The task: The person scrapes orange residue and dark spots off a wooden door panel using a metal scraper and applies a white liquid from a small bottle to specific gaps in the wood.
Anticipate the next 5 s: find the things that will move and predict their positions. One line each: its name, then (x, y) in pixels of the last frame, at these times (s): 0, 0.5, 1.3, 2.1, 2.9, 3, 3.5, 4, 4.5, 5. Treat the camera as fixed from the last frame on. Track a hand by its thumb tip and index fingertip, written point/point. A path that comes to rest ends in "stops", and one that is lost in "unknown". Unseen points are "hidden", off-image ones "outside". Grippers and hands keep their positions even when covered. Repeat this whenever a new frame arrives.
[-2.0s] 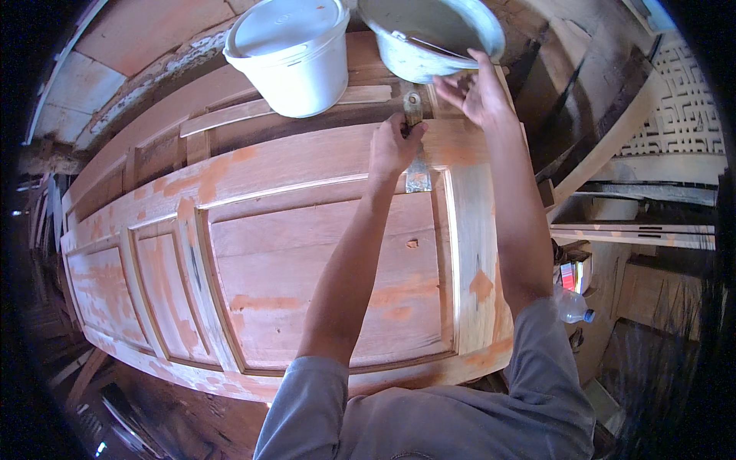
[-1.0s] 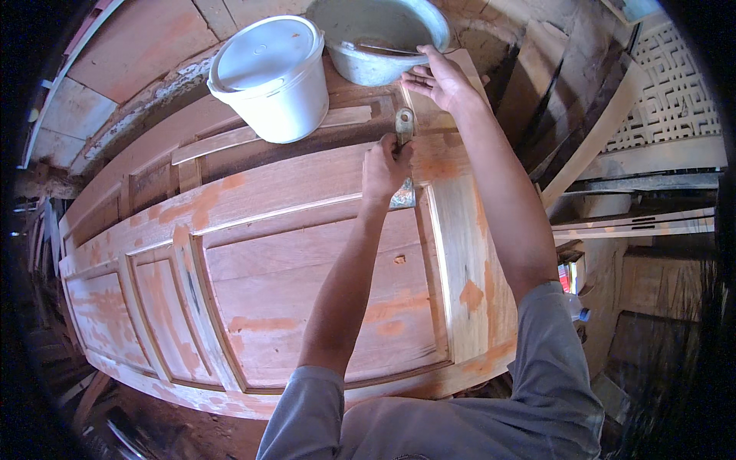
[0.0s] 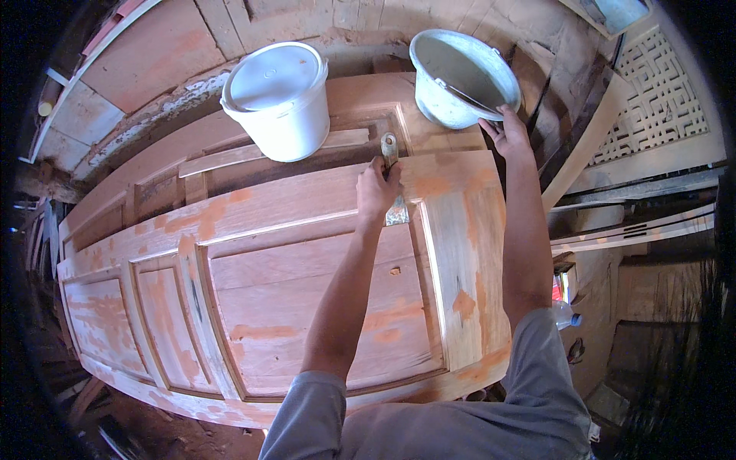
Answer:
grey-green open bucket: (462, 79) (468, 97) stops
metal scraper: (393, 179) (393, 179) (396, 178) (266, 313) (364, 395) (401, 330) (423, 234) (420, 251) (417, 252) (416, 257)
left hand: (398, 164)/(389, 170) (401, 165)/(393, 171) (403, 166)/(388, 171) (254, 300)/(262, 298) (363, 404)/(350, 382) (327, 390)/(303, 365) (221, 397)/(207, 395) (231, 399)/(216, 397) (231, 389)/(216, 386) (235, 369)/(220, 364)
right hand: (502, 101)/(495, 104) (361, 95)/(373, 103) (357, 91)/(366, 97) (481, 312)/(480, 316) (388, 404)/(380, 369) (413, 363)/(412, 337) (422, 252)/(424, 233) (419, 286)/(422, 259) (420, 289)/(422, 261) (417, 293)/(419, 263)

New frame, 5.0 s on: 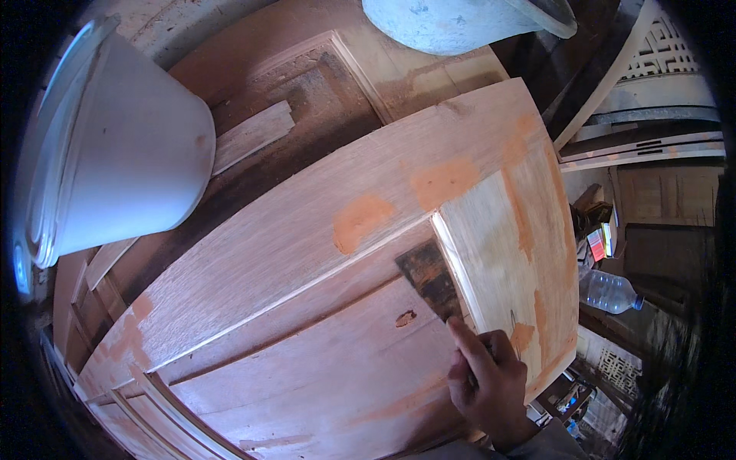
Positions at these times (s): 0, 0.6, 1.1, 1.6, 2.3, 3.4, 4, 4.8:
metal scraper: (445, 308) (491, 284) (464, 327) (287, 379) (233, 406) (185, 400) (182, 400) (231, 451)
left hand: (266, 449)/(250, 448) (266, 456)/(251, 453) outside outside outside outside outside outside
right hand: (460, 365)/(454, 323) (497, 336)/(504, 301) (482, 357)/(478, 332) (327, 411)/(294, 389) (270, 439)/(234, 416) (217, 439)/(186, 405) (213, 432)/(182, 403) outside/(229, 448)

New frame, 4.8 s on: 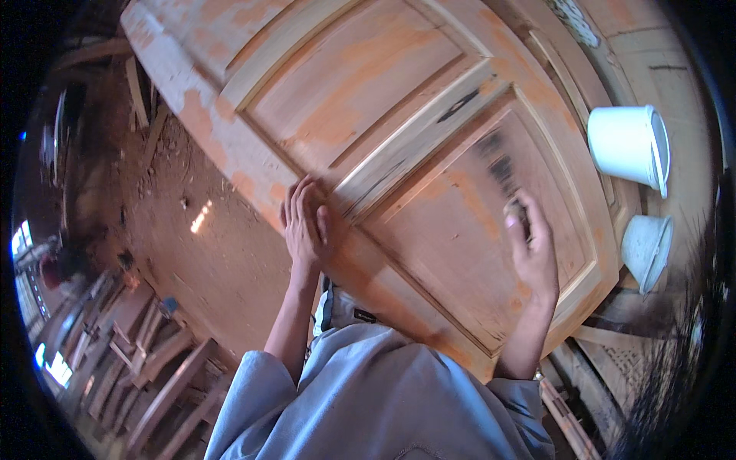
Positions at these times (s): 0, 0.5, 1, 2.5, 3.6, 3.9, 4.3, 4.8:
metal scraper: (507, 182) (447, 231) (416, 210) (458, 296) (500, 326) (496, 328) (504, 336) (499, 344)
left hand: (323, 205)/(311, 184) (304, 214)/(294, 191) (304, 210)/(299, 186) (308, 204)/(307, 182) (278, 182)/(273, 160) (273, 182)/(269, 159) (273, 181)/(267, 158) (265, 172)/(261, 153)
right hand: (520, 210)/(522, 185) (462, 229)/(477, 218) (423, 213)/(446, 196) (470, 294)/(483, 283) (508, 329)/(520, 324) (504, 331)/(515, 324) (519, 335)/(523, 332) (514, 342)/(517, 343)

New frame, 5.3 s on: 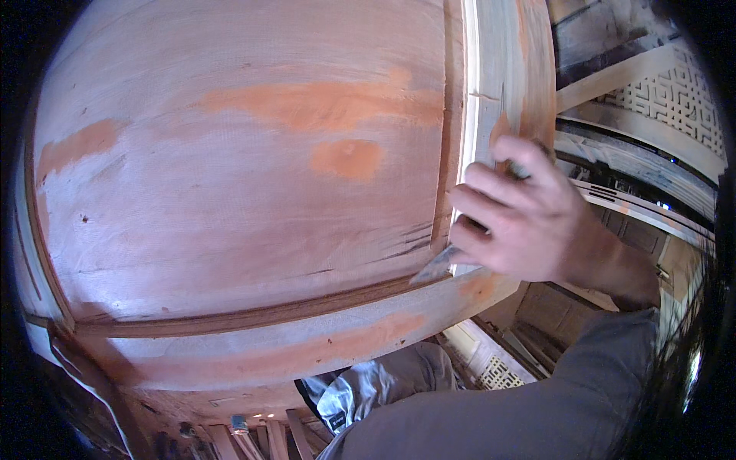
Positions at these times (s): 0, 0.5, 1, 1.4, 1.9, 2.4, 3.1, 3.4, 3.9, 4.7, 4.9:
metal scraper: (443, 261) (450, 246) (449, 247) (552, 217) (405, 325) (386, 284) (410, 175) (392, 2) (190, 28) outside (161, 5)
left hand: (60, 333)/(53, 320) (65, 328)/(58, 317) (62, 327)/(56, 314) (63, 320)/(55, 309) (62, 310)/(59, 301) (60, 311)/(56, 298) (78, 315)/(70, 302) (80, 318)/(70, 305) (69, 274)/(57, 262) (69, 153)/(59, 134) (60, 166)/(49, 147)
right hand: (469, 229)/(485, 222) (479, 215)/(486, 208) (458, 245)/(467, 208) (552, 239)/(577, 211) (387, 347)/(383, 342) (375, 312)/(352, 280) (416, 193)/(403, 147) outside (114, 45)/(126, 37) unknown

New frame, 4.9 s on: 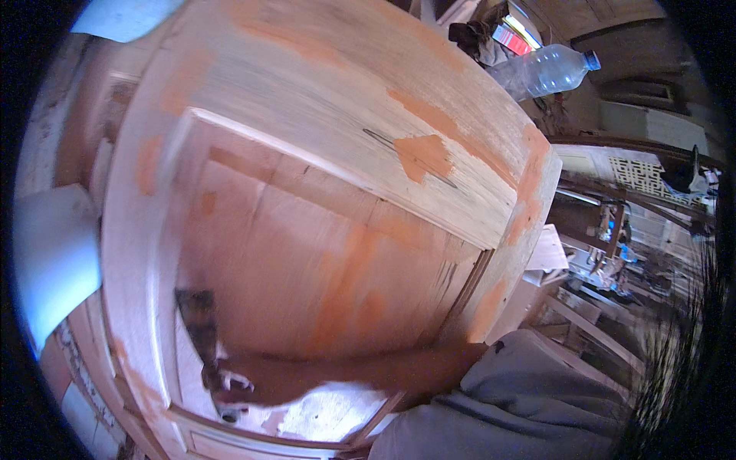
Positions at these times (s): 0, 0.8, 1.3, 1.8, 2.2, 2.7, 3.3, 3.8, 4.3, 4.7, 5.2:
metal scraper: (208, 351) (404, 279) (437, 165) stops
small white glue bottle: hidden hidden hidden hidden hidden hidden hidden hidden hidden (291, 98) (250, 99)
left hand: (263, 411)/(245, 414) (302, 430)/(288, 436) (339, 440)/(330, 446) (389, 458)/(380, 454) (445, 362)/(442, 343) (429, 402)/(423, 387) (357, 425)/(345, 437) (364, 427)/(350, 440) (364, 416)/(350, 427) (360, 432)/(346, 439) unknown
right hand: (228, 400)/(220, 384) (384, 308)/(357, 306) (442, 199)/(444, 169) (506, 168)/(500, 161) (519, 238)/(514, 229) (485, 275)/(476, 267) unknown

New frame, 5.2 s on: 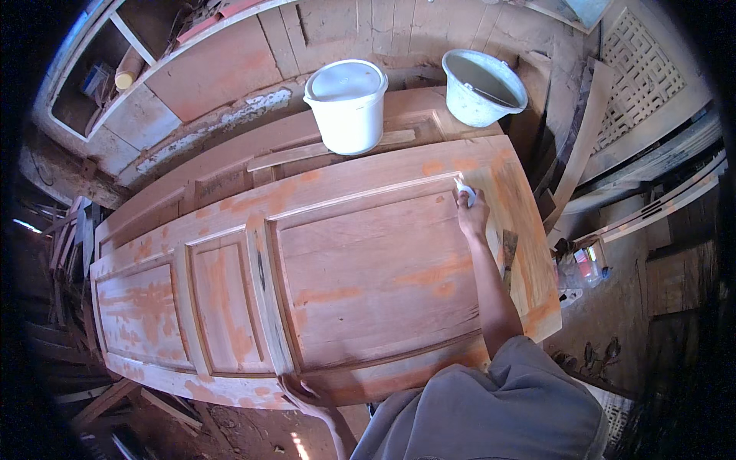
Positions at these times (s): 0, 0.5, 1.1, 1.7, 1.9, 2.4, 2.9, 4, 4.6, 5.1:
small white glue bottle: (465, 191) (465, 191) (458, 191) (443, 196) (459, 189) (463, 191) (466, 189) (444, 196) (420, 201) (408, 205)
right hand: (462, 191)/(469, 190) (460, 194)/(471, 192) (455, 197)/(465, 188) (438, 202)/(446, 186) (453, 193)/(458, 182) (457, 194)/(462, 186) (459, 190)/(466, 183) (436, 197)/(444, 190) (411, 201)/(419, 194) (399, 205)/(408, 199)

